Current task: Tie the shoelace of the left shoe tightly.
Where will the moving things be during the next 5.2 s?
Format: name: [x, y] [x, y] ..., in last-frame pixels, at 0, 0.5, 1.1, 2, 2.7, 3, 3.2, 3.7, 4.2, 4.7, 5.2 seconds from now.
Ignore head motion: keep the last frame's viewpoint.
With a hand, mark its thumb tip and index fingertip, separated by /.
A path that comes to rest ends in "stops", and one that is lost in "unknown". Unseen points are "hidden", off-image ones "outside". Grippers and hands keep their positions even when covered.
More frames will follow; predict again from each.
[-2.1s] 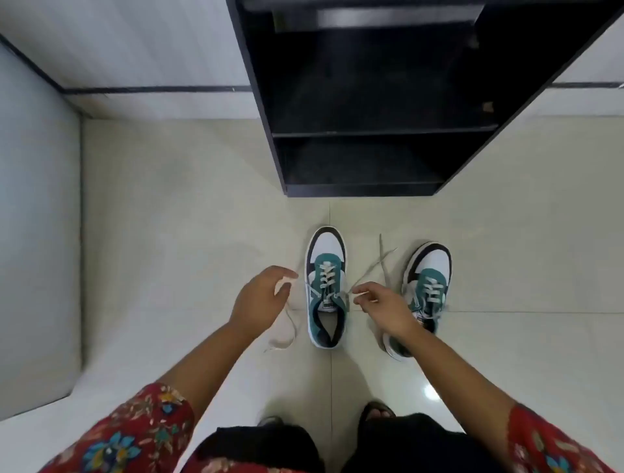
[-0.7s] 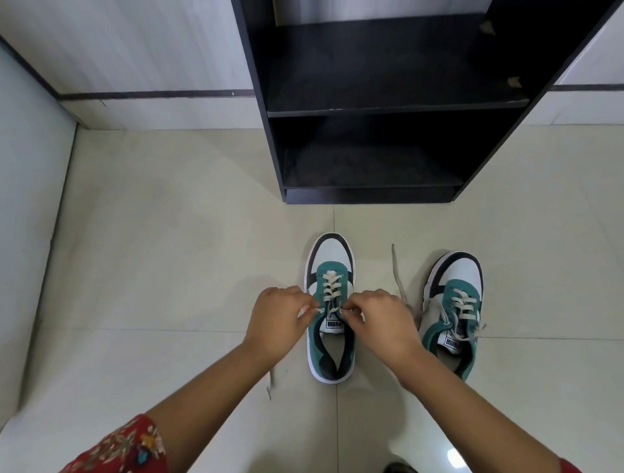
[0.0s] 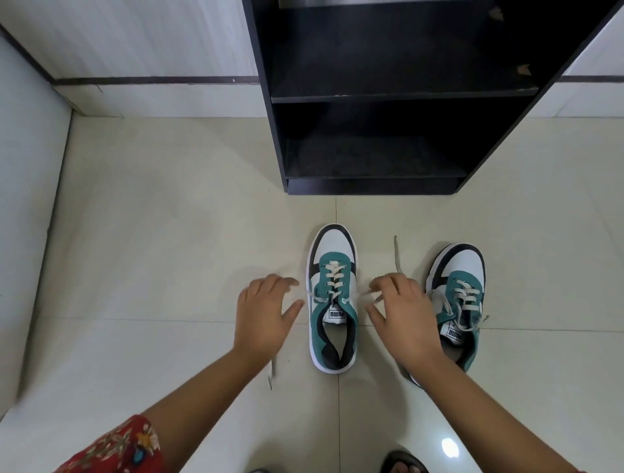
left hand: [299, 299]/[297, 291] [325, 278]/[330, 282] [322, 260]/[320, 269] [312, 263]/[297, 286] [269, 304]/[270, 312] [316, 308]/[318, 303] [316, 304]/[317, 292] [303, 298]/[307, 299] [299, 268]/[315, 286] [325, 280]/[336, 281] [330, 270]/[327, 281]
right hand: [369, 301]/[373, 295] [346, 288]/[340, 289] [339, 293]/[334, 282] [423, 294]/[420, 286] [382, 310]/[377, 301] [347, 310]/[352, 312] [350, 308]/[354, 312] [358, 305]/[362, 311] [361, 280]/[352, 297] [344, 284]/[342, 279] [339, 281]/[336, 281]

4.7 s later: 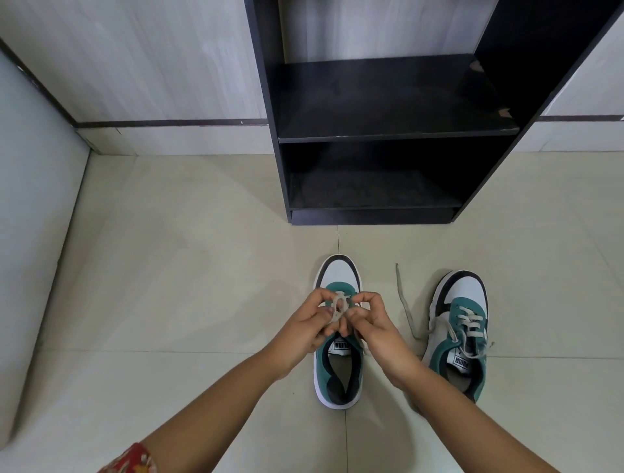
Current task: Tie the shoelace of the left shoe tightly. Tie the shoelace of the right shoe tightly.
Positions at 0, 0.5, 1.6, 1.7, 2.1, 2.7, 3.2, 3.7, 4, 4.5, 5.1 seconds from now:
white and teal sneaker: [338, 331] [338, 330] [338, 332] [338, 332] [338, 332] [338, 331] [338, 331] [304, 311] stops
white and teal sneaker: [455, 342] [455, 342] [455, 342] [455, 342] [455, 342] [455, 342] [455, 342] [455, 342] [455, 342] [455, 342] [422, 327]
left hand: [330, 307]/[342, 308] [335, 297]/[333, 308] [341, 314]/[328, 312] [343, 312]/[330, 311] [296, 309]/[304, 311] [290, 314]/[285, 315] [335, 329]/[313, 315] [296, 336]/[295, 298] [285, 323]/[273, 289] [399, 327]/[414, 322] [392, 316]/[404, 295]
right hand: [349, 311]/[347, 306] [344, 307]/[341, 308] [339, 318]/[354, 335] [342, 319]/[352, 339] [385, 318]/[392, 341] [386, 324]/[401, 333] [353, 353]/[365, 329] [312, 346]/[321, 301] [324, 337]/[327, 309] [466, 364]/[504, 331] [434, 337]/[454, 305]

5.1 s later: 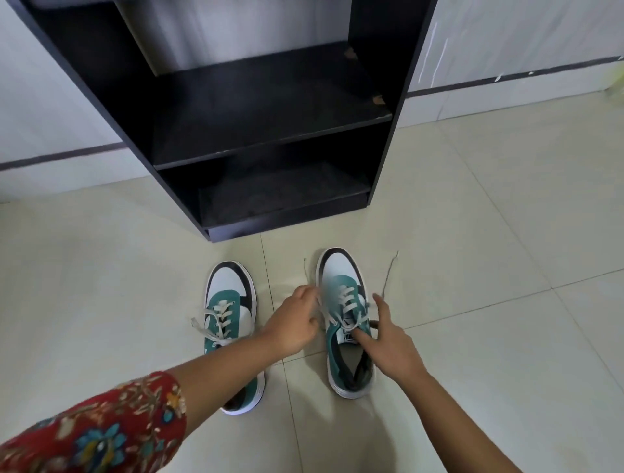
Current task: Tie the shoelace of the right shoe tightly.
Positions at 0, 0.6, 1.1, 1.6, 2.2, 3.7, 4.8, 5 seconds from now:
left hand: [315, 318]/[326, 293] [294, 321]/[291, 315] [336, 317]/[336, 313] [279, 327]/[278, 325] [329, 324]/[339, 338] [338, 289]/[338, 299] [298, 325]/[304, 312] [333, 322]/[335, 315]
right hand: [355, 328]/[371, 291] [407, 315]/[421, 329] [361, 321]/[359, 316] [406, 319]/[405, 328] [375, 316]/[368, 329] [352, 322]/[341, 298] [405, 340]/[404, 320] [359, 325]/[362, 320]

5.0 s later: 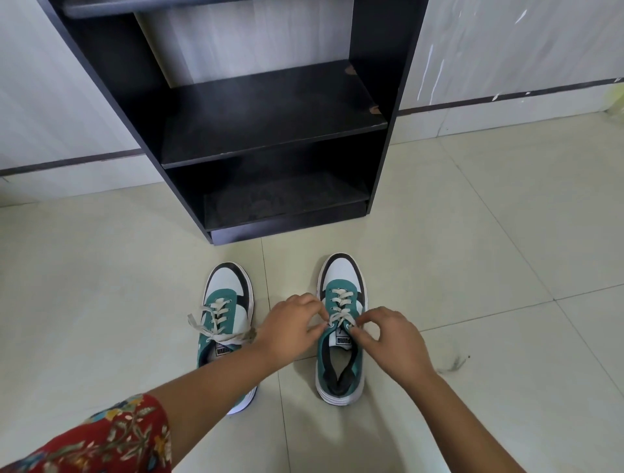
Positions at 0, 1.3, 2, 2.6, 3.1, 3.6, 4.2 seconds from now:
left hand: [326, 321]/[328, 315] [311, 292]/[325, 306] [341, 306]/[341, 309] [334, 323]/[344, 320] [341, 313]/[333, 308] [339, 305]/[336, 307] [319, 311]/[309, 323]
right hand: [352, 324]/[355, 321] [366, 303]/[355, 318] [348, 313]/[340, 303] [348, 309]/[345, 318] [360, 296]/[357, 323] [363, 315]/[369, 331] [380, 323]/[388, 332]

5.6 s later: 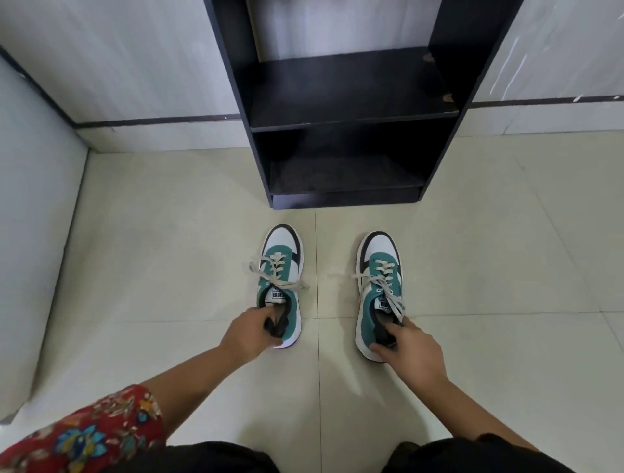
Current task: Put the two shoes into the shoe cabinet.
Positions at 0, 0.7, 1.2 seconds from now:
white and teal sneaker: [280, 285] [281, 10] outside
white and teal sneaker: [379, 295] [418, 81] outside
left hand: [283, 343]/[276, 327] [262, 166]/[235, 134] outside
right hand: [373, 342]/[378, 322] [444, 207]/[484, 191] outside

